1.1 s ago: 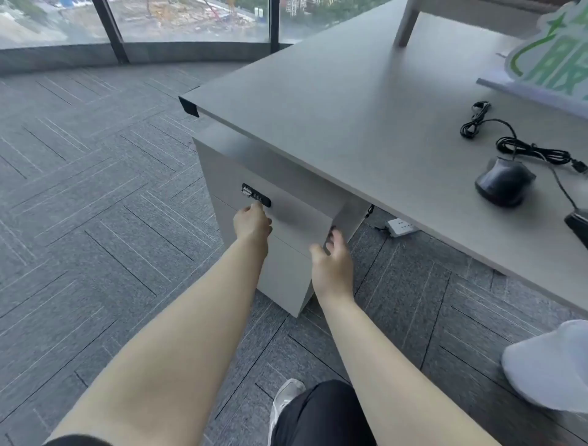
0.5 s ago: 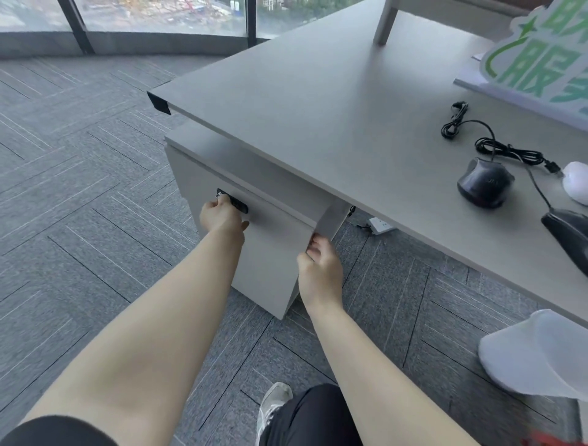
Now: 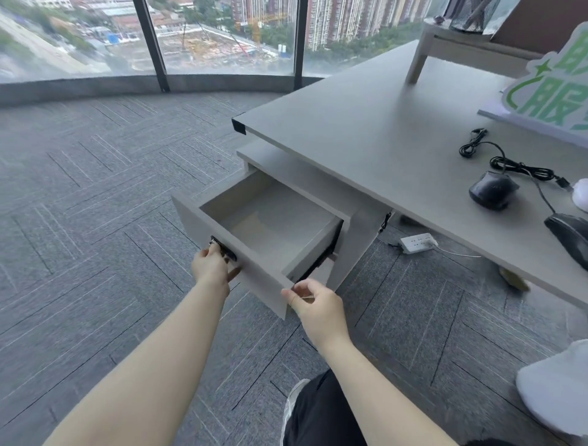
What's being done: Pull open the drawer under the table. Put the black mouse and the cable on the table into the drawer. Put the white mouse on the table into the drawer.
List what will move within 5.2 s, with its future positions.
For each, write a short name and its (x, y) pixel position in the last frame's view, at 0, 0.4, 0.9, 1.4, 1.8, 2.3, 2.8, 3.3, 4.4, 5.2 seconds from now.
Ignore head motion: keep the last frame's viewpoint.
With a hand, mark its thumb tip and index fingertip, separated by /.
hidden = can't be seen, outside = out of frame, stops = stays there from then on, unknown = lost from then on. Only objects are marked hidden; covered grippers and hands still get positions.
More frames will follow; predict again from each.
grey top drawer with lock: (260, 237) (243, 252) (236, 255) (245, 258) stops
small black wired mouse: (493, 189) (493, 189) (493, 189) (493, 189) (513, 188) (492, 129) (291, 53) (219, 211) (265, 255) (265, 255)
large black wired mouse: (571, 237) (571, 237) (571, 237) (571, 237) (559, 231) outside (417, 113) (273, 202) (289, 240) (289, 240)
rounded white wireless mouse: (582, 194) (582, 194) (582, 194) (582, 194) (582, 194) (582, 194) (582, 194) (582, 194) (582, 194) outside
left hand: (217, 248)/(223, 247) (168, 283)/(176, 282) (137, 298)/(141, 306) (445, 201)/(440, 195) (533, 203)/(505, 180) (510, 140)/(472, 126) (312, 69)/(279, 38) (228, 214)/(206, 205) (286, 196)/(274, 193) outside
right hand: (285, 288)/(290, 297) (231, 346)/(246, 355) (225, 355)/(233, 359) (543, 228)/(544, 211) (563, 235)/outside outside (412, 117)/(439, 77) (266, 209)/(275, 191) (328, 192)/(320, 190) outside

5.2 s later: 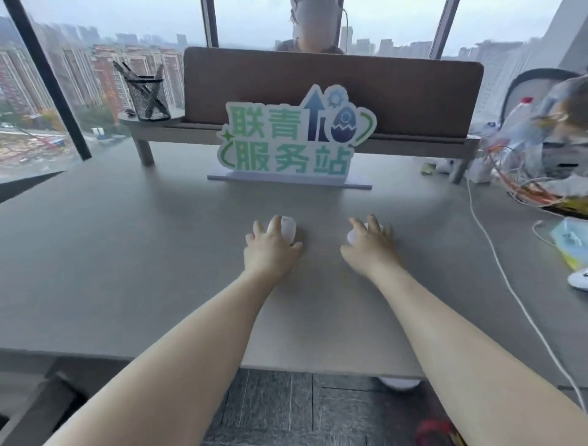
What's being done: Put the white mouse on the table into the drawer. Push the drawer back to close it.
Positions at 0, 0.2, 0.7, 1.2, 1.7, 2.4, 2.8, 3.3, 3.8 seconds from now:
grey top drawer with lock: (32, 414) (32, 414) (32, 414) (32, 414) (32, 414) (32, 414) outside outside outside
rounded white wireless mouse: (285, 230) (286, 226) (221, 249) outside outside outside stops
oval white wireless mouse: (360, 236) (359, 238) (301, 247) outside outside outside stops
left hand: (299, 242)/(279, 216) (303, 237)/(289, 226) (232, 257)/(220, 235) outside outside outside outside outside outside
right hand: (349, 246)/(352, 220) (361, 245)/(354, 226) (302, 264)/(314, 248) outside outside outside outside outside outside

